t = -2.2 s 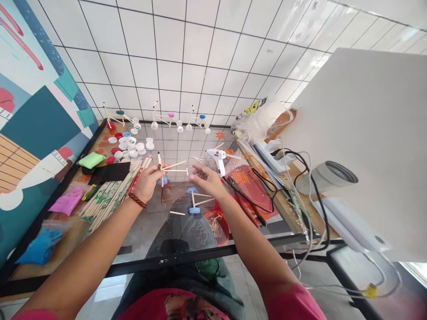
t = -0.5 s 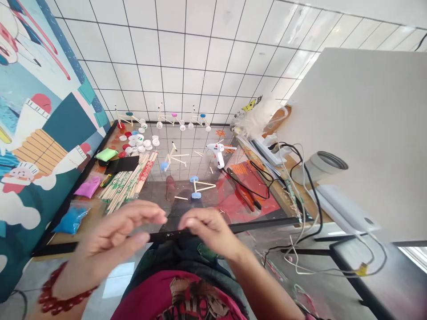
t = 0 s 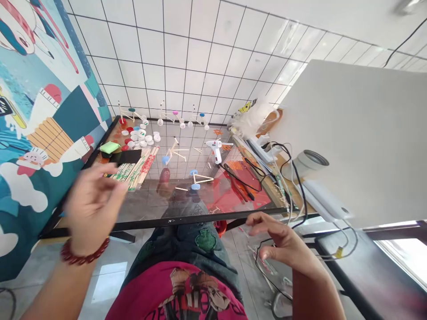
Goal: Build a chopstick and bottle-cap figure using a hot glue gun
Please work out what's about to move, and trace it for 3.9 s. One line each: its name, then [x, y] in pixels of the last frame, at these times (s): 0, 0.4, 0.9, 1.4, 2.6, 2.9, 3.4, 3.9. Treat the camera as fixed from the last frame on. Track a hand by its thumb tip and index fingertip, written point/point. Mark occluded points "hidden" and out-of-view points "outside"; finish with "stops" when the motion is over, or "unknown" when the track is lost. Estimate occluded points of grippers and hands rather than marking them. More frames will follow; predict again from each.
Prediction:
short chopstick piece: [181, 188] [181, 188] [184, 171] [187, 155] stops
right hand: [260, 249]/[254, 237] [214, 216]/[212, 219] [180, 191]/[179, 194] [188, 155]/[191, 154] stops

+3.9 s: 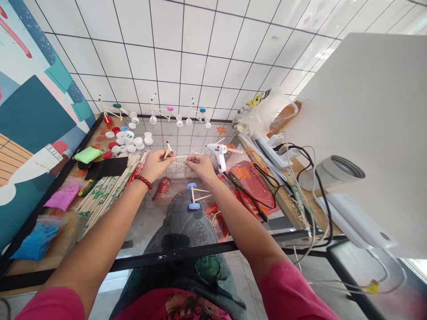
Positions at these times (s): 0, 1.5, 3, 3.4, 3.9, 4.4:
short chopstick piece: [183, 160] [182, 160] [192, 147] [175, 185] [178, 174] [176, 179]
right hand: [185, 162]/[186, 162] [184, 163]/[186, 163] [195, 156]/[190, 153] [180, 196]/[183, 197] [221, 195]/[216, 190] [214, 175]/[210, 176]

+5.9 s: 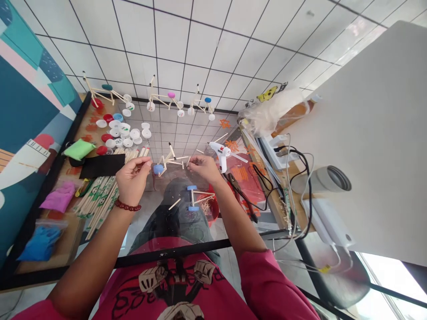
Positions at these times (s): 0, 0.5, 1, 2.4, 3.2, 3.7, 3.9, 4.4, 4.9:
short chopstick piece: [188, 163] [187, 164] [187, 163] [196, 172] [187, 164] stops
left hand: [151, 163]/[150, 159] [157, 164]/[156, 159] [171, 170]/[167, 152] [171, 205]/[172, 211] [159, 162]/[153, 151] [169, 176]/[164, 156] stops
right hand: [188, 165]/[188, 166] [187, 165]/[187, 166] [187, 165]/[186, 166] [197, 176]/[194, 174] [188, 163]/[186, 164] [186, 163]/[184, 163] [186, 162]/[185, 164] [185, 163]/[183, 164] [189, 161]/[187, 161]

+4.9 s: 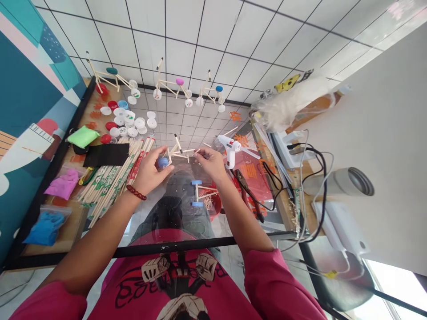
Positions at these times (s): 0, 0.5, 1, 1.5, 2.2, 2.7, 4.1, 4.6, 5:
chopstick bicycle frame with blue seat: [174, 154] [175, 152] [175, 152] [175, 152] [178, 143] [177, 135] [171, 130] stops
white hot glue gun: [230, 147] [230, 147] [230, 147] [230, 147] [229, 146] [236, 145] [211, 161] stops
short chopstick piece: [195, 155] [203, 171] stops
left hand: [172, 167]/[168, 147] [192, 189]/[197, 178] [165, 171]/[164, 171] [171, 169]/[155, 147] [178, 156]/[169, 142] [170, 155]/[171, 152] [174, 164]/[175, 162] stops
right hand: [195, 154]/[193, 155] [198, 183]/[192, 180] [223, 182]/[217, 181] [206, 171]/[205, 174] [220, 152]/[224, 150] [230, 152]/[226, 148] [210, 170]/[206, 165] stops

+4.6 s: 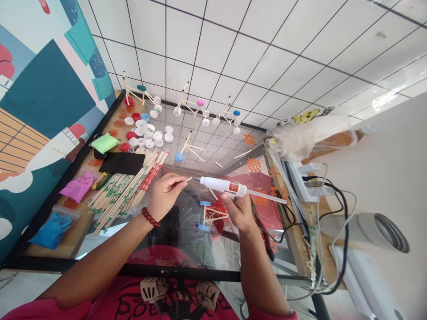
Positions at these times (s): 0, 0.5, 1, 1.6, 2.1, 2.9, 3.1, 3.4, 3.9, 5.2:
white hot glue gun: [225, 187] [224, 187] [225, 186] [226, 187] [235, 180] [258, 163] [243, 162] stops
short chopstick piece: [189, 180] [188, 179] [190, 182] [190, 181] [186, 178] [186, 179] [187, 178] [187, 178] [187, 184] [215, 180]
right hand: [222, 194]/[217, 189] [221, 194]/[217, 190] [223, 194]/[220, 189] [223, 194]/[218, 189] [232, 187]/[225, 186] [247, 168]/[249, 163] [236, 167]/[237, 163] [235, 170]/[240, 165] [191, 193]/[187, 189] [217, 184]/[220, 182]

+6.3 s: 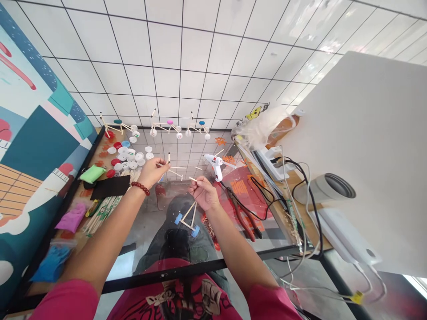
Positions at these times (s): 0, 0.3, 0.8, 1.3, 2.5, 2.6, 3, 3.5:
chopstick bicycle frame with blue seat: [169, 168] [166, 169] [169, 174] [173, 174] stops
left hand: [171, 164]/[167, 166] [166, 169]/[164, 168] [168, 171]/[168, 170] [171, 171]/[170, 171] [172, 178]/[168, 179] stops
right hand: [196, 183]/[199, 182] [199, 180]/[202, 179] [198, 177]/[203, 177] [195, 175]/[196, 173] [192, 177]/[192, 175] [191, 177]/[191, 175] [188, 179]/[188, 178] [190, 178]/[191, 179]

